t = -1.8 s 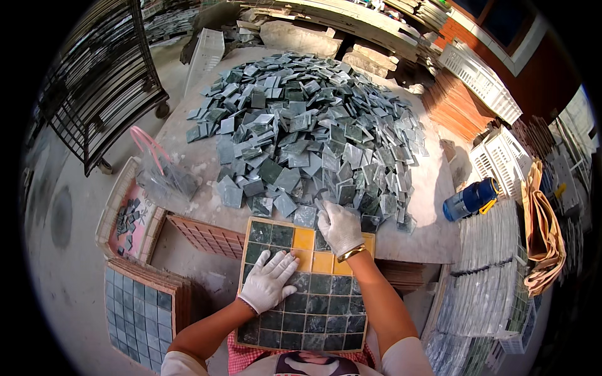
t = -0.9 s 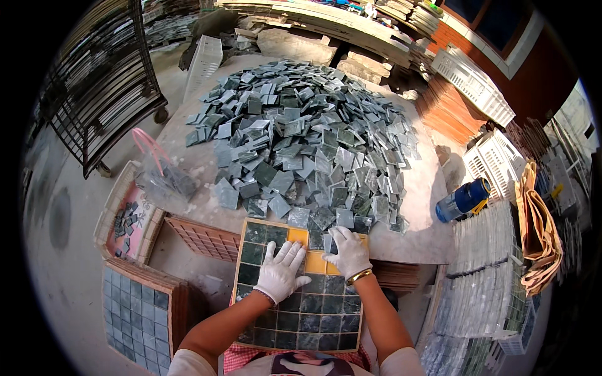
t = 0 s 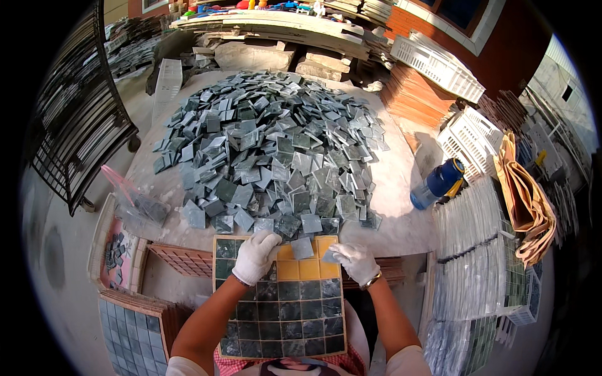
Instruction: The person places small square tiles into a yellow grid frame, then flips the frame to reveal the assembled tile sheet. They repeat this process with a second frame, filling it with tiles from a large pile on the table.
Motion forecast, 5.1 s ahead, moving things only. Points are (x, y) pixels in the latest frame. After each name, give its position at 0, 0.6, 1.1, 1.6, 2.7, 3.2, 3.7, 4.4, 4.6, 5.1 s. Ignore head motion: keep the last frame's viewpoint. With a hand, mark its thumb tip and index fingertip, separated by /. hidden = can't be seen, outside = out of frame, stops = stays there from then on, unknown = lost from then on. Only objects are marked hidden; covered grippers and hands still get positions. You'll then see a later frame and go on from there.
gray-green square tile: (331, 256) (328, 269) hidden hidden hidden (327, 269) (327, 269) (327, 269) (327, 269) hidden
light gray square tile: (302, 248) (302, 248) (304, 249) (302, 267) (209, 294) hidden hidden hidden hidden hidden
dark gray square tile: (276, 246) (281, 268) (291, 272) hidden hidden (291, 270) (290, 270) (291, 269) (276, 272) (233, 280)
dark green square tile: hidden hidden hidden hidden hidden (347, 203) (344, 205) (318, 251) (329, 253) (300, 263)
left hand: (278, 248)/(280, 242) (277, 278)/(276, 257) (285, 281)/(286, 268) (290, 303)/(283, 278) (216, 307)/(201, 292) (116, 244)/(102, 230) (278, 275)/(281, 264) (286, 270)/(285, 259) (306, 274)/(304, 268) (234, 279)/(236, 273)
right hand: (334, 257)/(330, 247) (332, 275)/(327, 258) (307, 260)/(306, 238) (303, 282)/(307, 259) (295, 277)/(295, 261) (338, 225)/(341, 210) (329, 220)/(337, 209) (327, 250)/(325, 242) (339, 249)/(337, 242) (307, 259)/(303, 252)

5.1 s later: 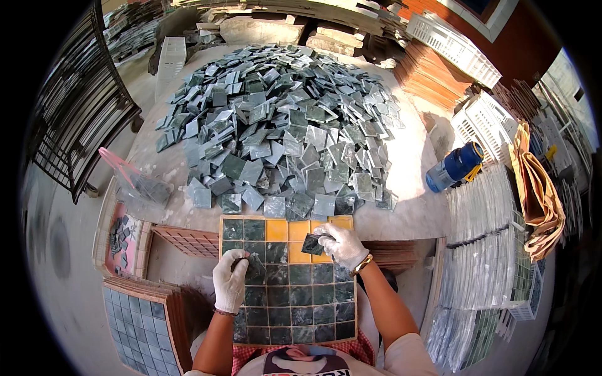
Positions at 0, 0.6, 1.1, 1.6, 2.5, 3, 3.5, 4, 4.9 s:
mottled gray-green square tile: (275, 206) (275, 206) (275, 206) (286, 220) (309, 248) (281, 236) hidden hidden hidden
dark gray square tile: (241, 262) (299, 245) (298, 252) stops
dark green square tile: (312, 244) (320, 253) stops
blue-gray square tile: (324, 205) (324, 205) (324, 205) (323, 204) (339, 227) (322, 230) (322, 232) hidden hidden
left hand: (242, 262)/(244, 255) (292, 245)/(296, 235) (297, 263)/(303, 245) (298, 223)/(302, 195) (295, 241)/(310, 244) (288, 239)/(286, 227) (289, 250)/(288, 241) (303, 221)/(299, 200) (301, 240)/(301, 232)
right hand: (319, 240)/(315, 232) (326, 253)/(323, 242) (330, 262)/(333, 238) (322, 220)/(325, 194) (337, 231)/(337, 219) (327, 237)/(327, 228) (327, 241)/(326, 234) (328, 226)/(330, 211) (335, 229)/(337, 221)

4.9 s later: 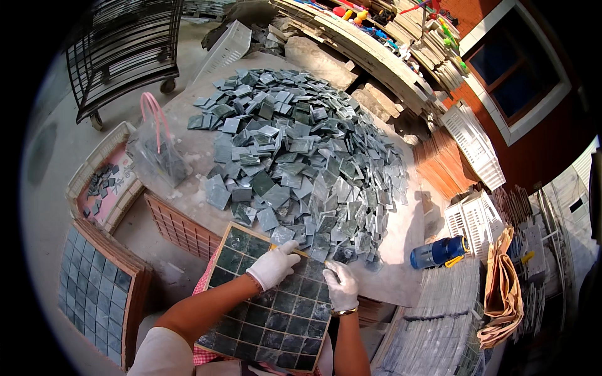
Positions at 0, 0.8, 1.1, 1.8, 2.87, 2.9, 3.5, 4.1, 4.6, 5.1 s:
left hand: (290, 270)/(292, 262) (252, 256)/(253, 250) (249, 255)/(251, 249) (252, 268)/(255, 246) (310, 294)/(313, 264) (311, 292)/(314, 263) (223, 297)/(215, 269) (331, 320)/(339, 296) (250, 261)/(248, 231) (282, 288)/(285, 259)
right hand: (325, 271)/(328, 264) (282, 264)/(290, 250) (269, 273)/(278, 250) (258, 281)/(264, 258) (337, 286)/(348, 271) (331, 286)/(343, 270) (228, 290)/(248, 257) (335, 313)/(350, 302) (341, 320)/(347, 313) (363, 325)/(366, 319)

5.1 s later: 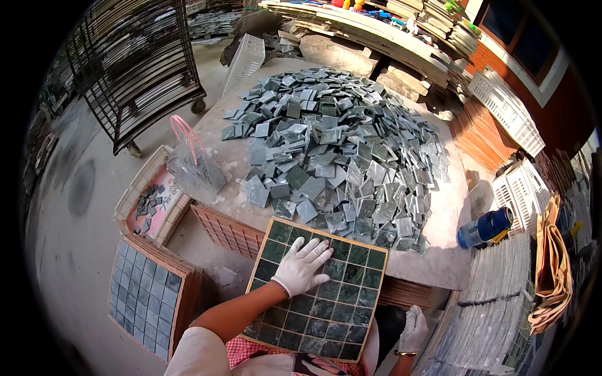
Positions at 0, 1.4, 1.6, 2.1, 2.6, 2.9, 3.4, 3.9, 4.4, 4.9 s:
green marble square tile: hidden (338, 347) (338, 347) (338, 347) (338, 347) (338, 347) (318, 345) (319, 341) (314, 344) (334, 345)
left hand: (328, 278)/(329, 249) (363, 373)/(386, 350) (333, 353)/(347, 327) (304, 331)/(299, 301) (252, 303)/(236, 277) (279, 330)/(269, 301) (260, 321)/(253, 295) (264, 322)/(255, 296) (262, 322)/(253, 296) (297, 332)/(296, 301)
right hand: (411, 313)/(414, 307) (423, 327)/(424, 322) (427, 331)/(427, 326) (421, 319)/(420, 314) (266, 328)/(278, 300) (335, 347)/(355, 324) (312, 341)/(315, 333) (324, 336)/(328, 330) (317, 342)/(316, 334) (366, 321)/(368, 315)

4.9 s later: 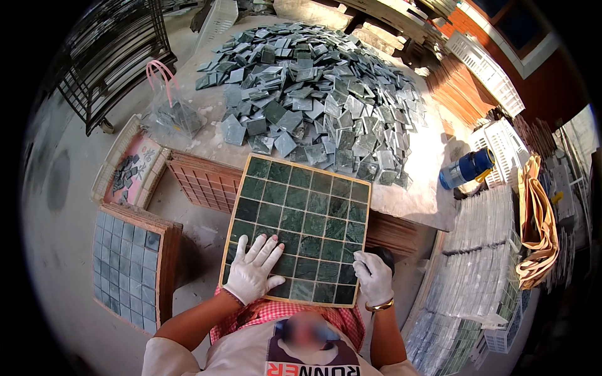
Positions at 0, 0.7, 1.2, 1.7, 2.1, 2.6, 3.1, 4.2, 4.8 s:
orange-brown grid tray: (204, 186) (204, 186) (198, 186) (200, 184) (200, 189) (200, 190) (205, 193) (183, 194) (66, 131)
left hand: (284, 280)/(280, 245) (220, 256)/(201, 239) (245, 196)/(237, 175) (238, 196)/(234, 185) (232, 200)/(231, 197) (231, 201)/(230, 198) (218, 196)/(218, 194) (179, 189)/(179, 190) unknown
right hand: (356, 263)/(357, 255) (379, 245)/(377, 241) (401, 246)/(400, 241) (399, 251)/(399, 247) (397, 253)/(397, 249) (397, 255)/(397, 251) (408, 253)/(406, 250) (410, 250)/(410, 244) (294, 178)/(249, 198)

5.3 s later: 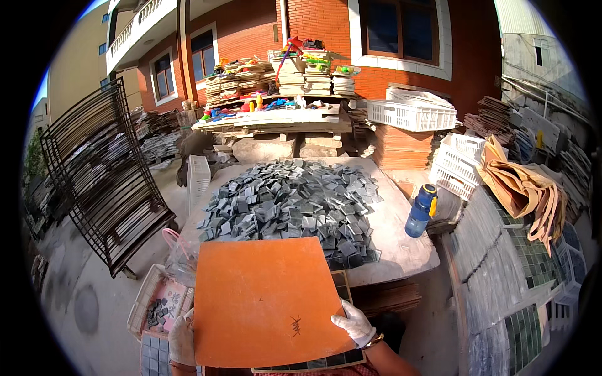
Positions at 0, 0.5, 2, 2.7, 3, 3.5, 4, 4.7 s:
yellow grid frame: (342, 287) (342, 287) (313, 306) (312, 326) (313, 325) (313, 324) (311, 323) (304, 231)
orange-brown grid tray: (268, 303) (296, 311) (257, 341) (324, 289) (319, 273) stops
left hand: (178, 317)/(196, 309) (258, 345)/(255, 339) (252, 308)/(255, 298) (264, 299)/(266, 291) (276, 291)/(277, 283) (275, 311)/(273, 297) (261, 360)/(259, 347) (262, 263)/(254, 253)
right hand: (331, 316)/(328, 297) (364, 337)/(368, 325) (366, 295)/(361, 288) (356, 285)/(353, 280) (340, 282)/(342, 277) (343, 303)/(345, 290) (371, 348)/(372, 340) (346, 259)/(361, 244)

